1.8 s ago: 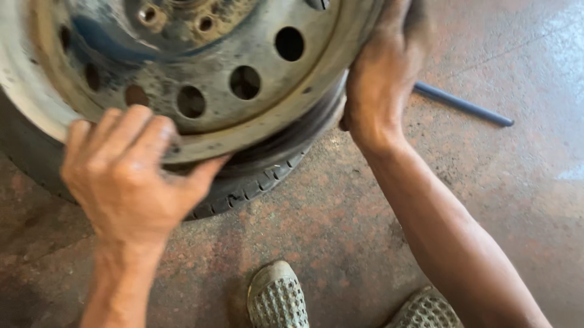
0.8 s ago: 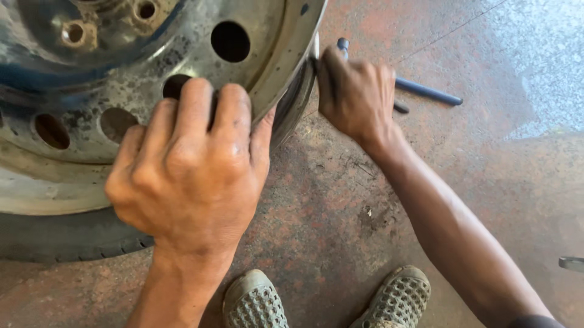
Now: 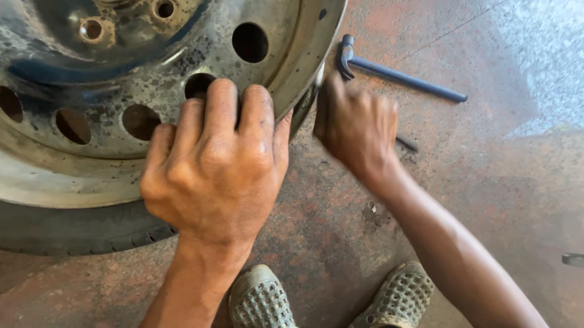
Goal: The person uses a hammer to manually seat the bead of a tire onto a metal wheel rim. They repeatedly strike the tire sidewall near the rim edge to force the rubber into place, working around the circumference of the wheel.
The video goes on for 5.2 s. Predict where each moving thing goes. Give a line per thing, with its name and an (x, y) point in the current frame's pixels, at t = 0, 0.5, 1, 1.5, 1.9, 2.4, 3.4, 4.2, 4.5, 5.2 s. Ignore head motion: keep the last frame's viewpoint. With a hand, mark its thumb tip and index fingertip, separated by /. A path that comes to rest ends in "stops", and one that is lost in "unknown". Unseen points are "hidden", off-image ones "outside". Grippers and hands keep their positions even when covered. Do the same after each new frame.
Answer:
steel wheel rim: (151, 59) (148, 74) (121, 68) (105, 36) (110, 4) (132, 7) (111, 44) (109, 48) (111, 44) (115, 46)
small knife with black handle: (374, 125) (356, 175) hidden hidden hidden hidden (358, 131) (347, 133) (341, 130) (364, 101)
left hand: (276, 103)/(247, 104) (285, 111)/(254, 108) (159, 166)/(73, 170) (247, 107)/(186, 114) (260, 81)/(222, 63) (261, 81)/(233, 70) (259, 85)/(232, 71) (251, 81)/(231, 83) (252, 87)/(228, 84) (255, 91)/(230, 83)
right hand: (324, 83)/(334, 97) (312, 142)/(320, 140) (387, 10)/(362, 41) outside (341, 1)/(338, 9) (323, 26)/(333, 36) (309, 103)/(317, 114) (309, 109)/(316, 111) (308, 94)/(318, 111) (313, 70)/(326, 88)

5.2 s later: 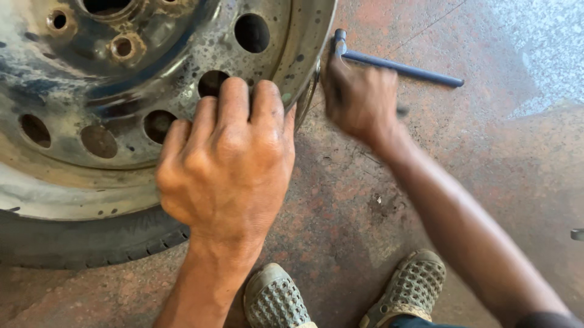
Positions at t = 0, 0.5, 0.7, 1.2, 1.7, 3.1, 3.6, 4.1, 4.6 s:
steel wheel rim: (146, 64) (146, 65) (141, 73) (146, 58) (150, 45) (139, 47) (140, 76) (151, 75) (147, 51)
small knife with black handle: (374, 96) hidden hidden hidden (377, 26) (357, 63) (362, 63) (368, 63) (340, 106)
left hand: (278, 97)/(256, 91) (275, 107)/(253, 115) (210, 165)/(153, 170) (278, 91)/(218, 102) (261, 78)/(203, 92) (264, 80)/(204, 106) (249, 104)/(210, 102) (240, 130)/(173, 146) (237, 117)/(183, 137)
right hand: (322, 69)/(335, 85) (329, 129)/(333, 134) (349, 84)/(355, 105) outside (313, 13)/(326, 29) (304, 48)/(315, 57) (309, 99)/(316, 106) (317, 42)/(325, 55) (305, 80)/(318, 96)

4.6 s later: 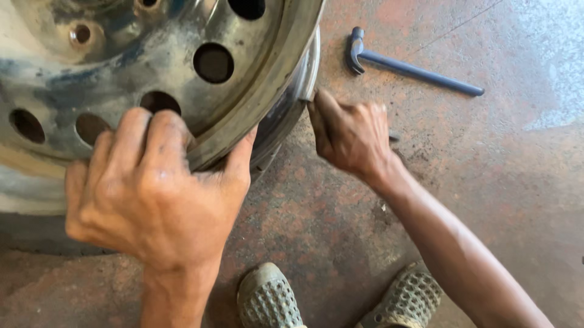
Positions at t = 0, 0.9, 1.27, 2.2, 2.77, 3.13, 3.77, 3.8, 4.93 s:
steel wheel rim: (146, 59) (147, 84) (145, 102) (132, 102) (125, 96) (114, 88) (120, 92) (122, 94) (88, 76)
small knife with black handle: (351, 119) (370, 131) (377, 101) (371, 111) (367, 114) (346, 123) (371, 104) (373, 91) hidden
left hand: (239, 131)/(179, 152) (250, 133)/(185, 143) (260, 137)/(195, 145) (164, 178)/(86, 182) (206, 162)/(133, 169) (233, 131)/(196, 138) (250, 125)/(192, 149) (253, 126)/(193, 151) (237, 112)/(178, 131)
right hand: (317, 90)/(330, 107) (333, 92)/(339, 103) (328, 93)/(337, 105) (330, 79)/(339, 89) (316, 91)/(326, 100) (308, 92)/(317, 103) (315, 79)/(327, 92) (314, 72)/(328, 87) unknown

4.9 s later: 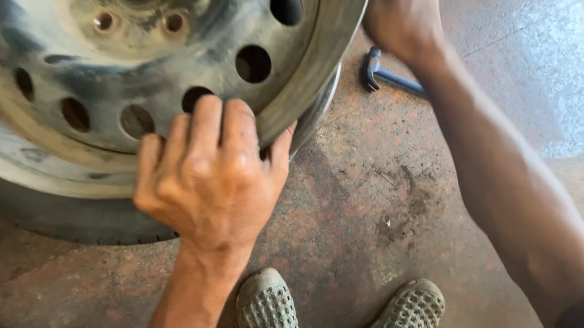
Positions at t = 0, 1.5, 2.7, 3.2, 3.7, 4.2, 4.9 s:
steel wheel rim: (164, 59) (172, 56) (170, 63) (157, 67) (180, 60) (185, 69) (196, 76)
small knife with black handle: hidden (386, 45) (369, 115) (383, 110) (397, 104) (414, 98) (373, 187)
left hand: (284, 105)/(232, 117) (282, 95)/(225, 131) (275, 110)/(221, 125) (182, 149)/(109, 141) (279, 115)/(216, 112) (281, 119)/(220, 123) (265, 132)/(217, 125)

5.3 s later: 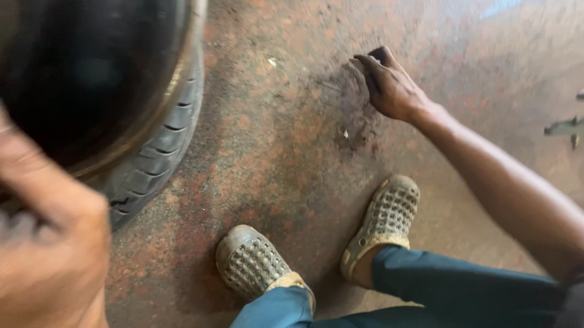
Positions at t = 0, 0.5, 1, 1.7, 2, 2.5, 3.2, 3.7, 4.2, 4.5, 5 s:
steel wheel rim: (127, 49) (242, 22) outside outside outside outside outside outside outside outside outside
small knife with black handle: (296, 85) (303, 33) stops
brown piece of sandpaper: hidden hidden hidden hidden hidden (414, 83) (459, 48) outside (208, 6) outside outside
right hand: (364, 74)/(355, 51) (406, 145)/(391, 133) (447, 91)/(420, 83) (508, 62)/(499, 47) (422, 130)/(426, 112) (338, 136)/(331, 108) (452, 44)/(475, 26) outside outside outside outside

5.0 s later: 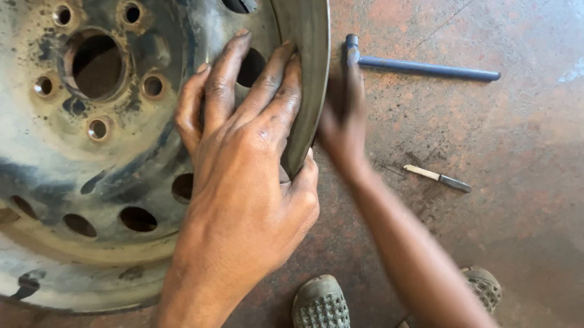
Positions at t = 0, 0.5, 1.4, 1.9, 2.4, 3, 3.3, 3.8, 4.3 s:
steel wheel rim: (128, 100) (131, 101) (137, 111) (141, 113) (142, 119) (139, 105) (134, 103) (134, 101) (138, 114)
brown piece of sandpaper: (336, 93) (336, 68) (339, 52) (332, 107) (335, 111) (338, 115) (330, 130) (334, 106) (337, 86)
left hand: (296, 163)/(286, 66) (292, 166)/(286, 75) (299, 174)/(289, 74) (297, 172)/(284, 70) (296, 170)/(281, 78) (298, 163)/(285, 57) (285, 173)/(284, 73) (293, 178)/(285, 83) (297, 181)/(286, 76)
right hand: (314, 90)/(323, 73) (306, 64)/(316, 35) (315, 56)/(315, 39) (309, 87)/(311, 59) (306, 60)/(318, 29) (307, 92)/(324, 64) (301, 99)/(322, 57) (298, 51)/(302, 15) (304, 67)/(308, 31)

